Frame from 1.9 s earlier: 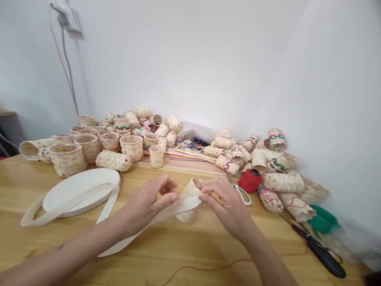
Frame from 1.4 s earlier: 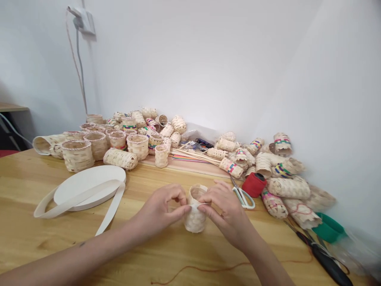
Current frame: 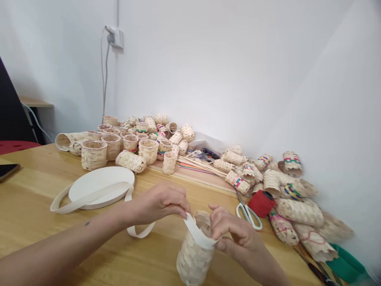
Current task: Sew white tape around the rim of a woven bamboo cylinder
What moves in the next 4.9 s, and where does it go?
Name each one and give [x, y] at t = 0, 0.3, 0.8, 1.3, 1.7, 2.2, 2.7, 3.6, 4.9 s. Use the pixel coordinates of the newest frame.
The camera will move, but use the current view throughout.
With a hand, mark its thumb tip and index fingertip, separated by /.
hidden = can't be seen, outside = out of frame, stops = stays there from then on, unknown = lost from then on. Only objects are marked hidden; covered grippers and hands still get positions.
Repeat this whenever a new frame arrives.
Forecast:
woven bamboo cylinder: [196, 251] [197, 258] [194, 263] [188, 257] [195, 245] [197, 242] [187, 224] [183, 210] [187, 214]
white tape strip: [198, 234] [203, 249] [188, 267] [192, 254] [201, 232] [193, 249] [191, 223] [193, 208] [190, 213]
left hand: [190, 215]/[191, 217] [194, 218]/[192, 228] [198, 225]/[196, 236] [200, 219]/[205, 228] [199, 214]/[214, 207] [204, 266]/[212, 211] [198, 232]/[201, 192] [193, 215]/[194, 189] [198, 219]/[196, 191]
right hand: [216, 244]/[213, 247] [222, 258]/[219, 261] [216, 281]/outside [213, 259]/[205, 259] [218, 236]/[210, 237] [237, 212]/[215, 190] [208, 216]/[200, 215] [205, 215]/[206, 222] [199, 215]/[202, 217]

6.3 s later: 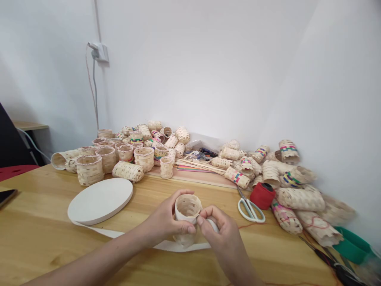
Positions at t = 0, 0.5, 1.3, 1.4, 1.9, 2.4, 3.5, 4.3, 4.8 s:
woven bamboo cylinder: [186, 219] [181, 215] [181, 215] [181, 214] [181, 214] [182, 215] [185, 208] [176, 209] [180, 185]
white tape strip: [189, 219] [190, 208] [188, 211] [187, 211] [188, 209] [189, 209] [191, 214] [197, 200] [201, 208]
left hand: [197, 232]/[192, 192] [193, 212]/[187, 192] [190, 211]/[185, 191] [190, 210]/[184, 191] [191, 206]/[184, 191] [194, 210]/[186, 190] [191, 211]/[185, 180] [183, 191]/[176, 175] [171, 184]/[173, 191]
right hand: [199, 219]/[201, 225] [204, 210]/[202, 201] [198, 222]/[190, 224] [198, 222]/[188, 222] [199, 218]/[188, 220] [198, 220]/[186, 216] [198, 220]/[191, 216] [205, 206]/[204, 214] [204, 205]/[205, 212]

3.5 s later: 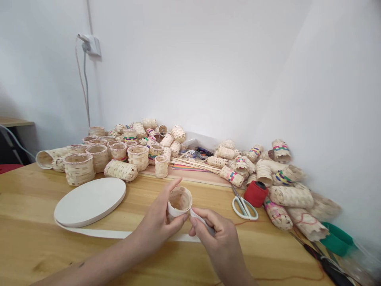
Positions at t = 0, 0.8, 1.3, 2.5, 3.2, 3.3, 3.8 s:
woven bamboo cylinder: [179, 207] [170, 209] [175, 184] stops
white tape strip: [186, 213] [192, 199] [195, 207] [182, 207] [168, 205] [167, 206] [154, 205]
white-handled scissors: [242, 205] [242, 205] [242, 205] [242, 205] [244, 202] [243, 205] [171, 253]
left hand: [185, 211]/[180, 179] [178, 191]/[171, 174] [165, 183]/[167, 190] [187, 210]/[185, 221] [170, 198]/[158, 208] [166, 200]/[156, 210] [156, 199]/[149, 208]
right hand: [192, 220]/[186, 215] [200, 205]/[199, 213] [199, 204]/[200, 211] [191, 223]/[185, 207] [240, 194]/[240, 196] [240, 203]/[234, 202] [174, 272]/[175, 257]

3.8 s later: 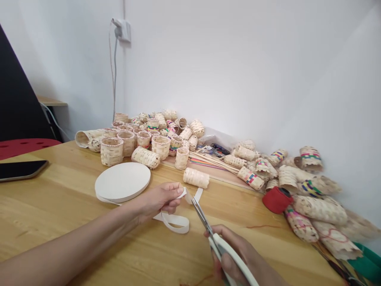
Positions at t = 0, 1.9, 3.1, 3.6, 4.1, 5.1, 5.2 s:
white tape strip: [186, 195] [188, 200] [186, 214] [187, 221] [191, 197] [234, 212] [239, 214]
white-handled scissors: [218, 245] [210, 232] [203, 234] [256, 224] outside [350, 277] [352, 275]
left hand: [190, 190]/[179, 197] [192, 203]/[195, 200] [190, 220]/[178, 220] [189, 216]/[175, 215] [184, 182]/[179, 192] [126, 144]/[137, 140] [136, 153]/[145, 144]
right hand: [215, 261]/[208, 247] [221, 250]/[199, 238] [207, 251]/[194, 242] [244, 244]/[226, 221] outside/[330, 279] unknown

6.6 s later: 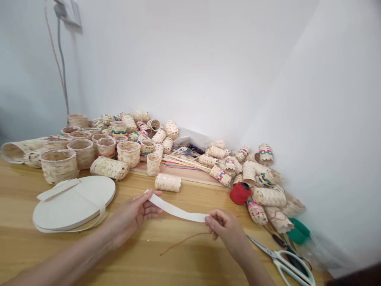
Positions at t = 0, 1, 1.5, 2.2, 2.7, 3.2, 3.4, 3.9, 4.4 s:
woven bamboo cylinder: [168, 184] [165, 204] [164, 210] [164, 211] [161, 212] [161, 213] stops
white tape strip: [177, 212] [179, 223] [180, 229] [181, 233] [176, 228] [172, 223] [172, 220] [177, 228] [178, 232]
left hand: [154, 191]/[161, 193] [165, 210]/[167, 182] [163, 223]/[167, 193] [161, 223]/[168, 195] [161, 221]/[164, 189] [157, 203]/[165, 193] [159, 207]/[164, 194] [158, 209]/[165, 195] [155, 203]/[158, 201]
right hand: [207, 217]/[209, 225] [184, 204]/[180, 190] [178, 213]/[175, 198] [175, 215]/[175, 201] [173, 218]/[170, 202] [172, 220]/[167, 208] [172, 220]/[168, 207] [173, 219]/[170, 205] [176, 219]/[171, 204]

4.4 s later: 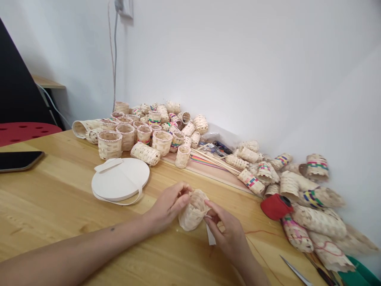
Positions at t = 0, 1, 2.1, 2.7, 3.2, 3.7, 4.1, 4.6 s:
woven bamboo cylinder: [193, 211] [195, 210] [195, 210] [192, 205] [189, 206] [198, 217] [202, 210] [210, 208]
white tape strip: [211, 233] [211, 236] [211, 234] [206, 233] [168, 225] [183, 232] [189, 218] [198, 206]
left hand: [192, 197]/[192, 195] [193, 201]/[193, 195] [197, 217]/[198, 187] [192, 195]/[199, 190] [189, 187]/[199, 194] [194, 201]/[204, 192] [196, 198]/[206, 198] [195, 210]/[188, 213]
right hand: [208, 218]/[204, 202] [209, 222]/[202, 214] [210, 219]/[206, 211] [205, 223]/[197, 225] [201, 186]/[200, 185] [210, 199]/[206, 192] [220, 205]/[220, 207] [223, 205]/[224, 210]

